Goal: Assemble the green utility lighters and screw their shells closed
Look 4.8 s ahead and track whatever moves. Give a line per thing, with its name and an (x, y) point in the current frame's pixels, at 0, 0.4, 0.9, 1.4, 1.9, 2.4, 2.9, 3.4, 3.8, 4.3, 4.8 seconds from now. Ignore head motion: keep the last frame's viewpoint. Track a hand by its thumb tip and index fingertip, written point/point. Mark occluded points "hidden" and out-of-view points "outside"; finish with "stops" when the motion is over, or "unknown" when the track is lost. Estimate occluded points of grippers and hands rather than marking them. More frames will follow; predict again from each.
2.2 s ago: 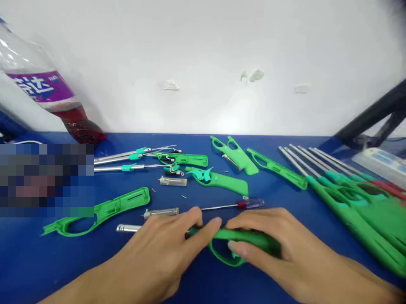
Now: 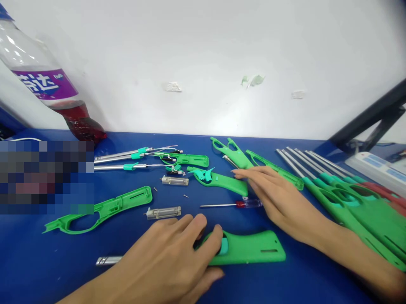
green utility lighter: (222, 247) (218, 238) (216, 231) (214, 226) (206, 219) (206, 219) (206, 219) (207, 219) (206, 219) (209, 222) (209, 224)
small purple-handled screwdriver: (240, 204) (240, 204) (240, 204) (240, 204) (240, 204) (240, 204) (240, 204) (240, 204) (240, 204) (237, 195) (242, 187)
tiny metal screw: hidden hidden hidden (249, 184) (245, 197) (246, 201) hidden hidden hidden hidden hidden
left hand: (223, 262)/(222, 231) (216, 247)/(219, 223) (207, 239)/(216, 216) (206, 231)/(213, 214) (195, 225)/(207, 204) (198, 225)/(208, 204) (198, 224)/(209, 203) (198, 223)/(209, 201) (197, 224)/(208, 203) (199, 228)/(210, 207) (199, 231)/(212, 208)
right hand: (253, 185)/(234, 173) (252, 181)/(240, 175) (254, 179)/(243, 178) (256, 180)/(249, 178) (255, 196)/(240, 195) (259, 196)/(238, 198) (255, 202)/(238, 200) (255, 204)/(245, 207) (259, 202)/(245, 204) (250, 194)/(240, 189) (254, 188)/(248, 183)

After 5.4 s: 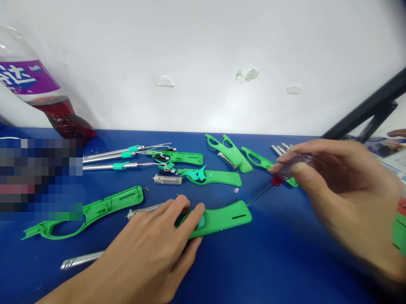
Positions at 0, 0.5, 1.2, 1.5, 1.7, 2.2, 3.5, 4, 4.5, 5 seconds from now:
small purple-handled screwdriver: (276, 181) (275, 185) (270, 187) (270, 188) (272, 187) (270, 183) (271, 185) (272, 188) (275, 187) (275, 193)
left hand: (192, 229)/(205, 205) (193, 229)/(205, 206) (194, 230)/(206, 206) (193, 231)/(206, 207) (193, 229)/(205, 205) (193, 230)/(205, 206) (194, 229)/(204, 206) (193, 229)/(205, 207) (201, 236)/(208, 210) (201, 235)/(208, 211)
right hand: (282, 165)/(291, 150) (276, 175)/(294, 153) (273, 185)/(277, 150) (275, 188)/(276, 153) (268, 193)/(279, 166) (271, 188)/(274, 156) (277, 185)/(281, 144) (272, 189)/(281, 164) (267, 186)/(278, 155) (268, 197)/(267, 167)

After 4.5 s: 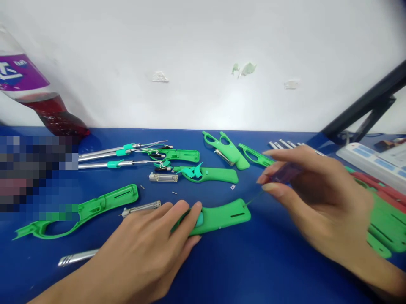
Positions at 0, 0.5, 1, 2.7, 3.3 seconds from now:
small purple-handled screwdriver: (269, 183) (269, 189) (265, 187) hidden (290, 169)
right hand: (262, 182)/(271, 150) (262, 193)/(260, 162) (271, 188)/(273, 137) unknown

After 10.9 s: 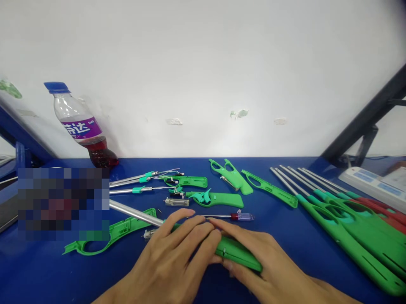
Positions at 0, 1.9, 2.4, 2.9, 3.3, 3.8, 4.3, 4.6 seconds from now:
green utility lighter: (219, 243) (318, 231) (317, 235) (300, 229) stops
green lighter shell half: (271, 188) (271, 188) (271, 188) (264, 203) (262, 198) (268, 185) (205, 265) (200, 269)
metal nozzle tube with wires: (136, 190) (136, 190) (136, 190) (136, 190) (132, 192) (131, 192) (132, 199) (178, 221)
right hand: (223, 264)/(206, 220) (309, 233)/(302, 218) (326, 240)/(315, 231) (257, 190)/(262, 184) (253, 191)/(256, 183) (256, 185)/(256, 172) (218, 279)/(208, 251) (239, 250)/(249, 248)

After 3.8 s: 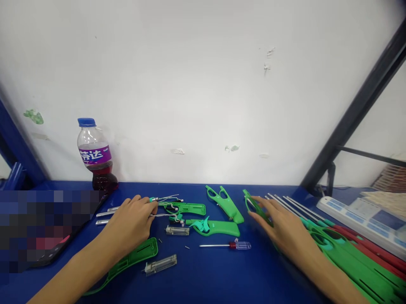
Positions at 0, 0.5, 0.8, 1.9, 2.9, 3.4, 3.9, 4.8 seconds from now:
green lighter shell half: (261, 213) (224, 285) (226, 291) (230, 294) (229, 297) (232, 292) (233, 289) (233, 286)
metal nozzle tube with wires: (130, 219) (138, 226) (187, 247) (200, 279) (200, 280) (199, 274) (203, 267) (189, 275)
left hand: (157, 217)/(154, 208) (156, 206)/(166, 208) (187, 245)/(204, 243) (209, 292)/(230, 266) (204, 280)/(230, 267) (217, 278)/(218, 268) (201, 269)/(221, 268) (182, 272)/(196, 269)
right hand: (251, 212)/(250, 200) outside/(213, 282) (243, 277)/(251, 275) (233, 292)/(225, 276) (241, 277)/(234, 279) (242, 270)/(236, 273) (246, 267)/(240, 269) (242, 297)/(230, 258)

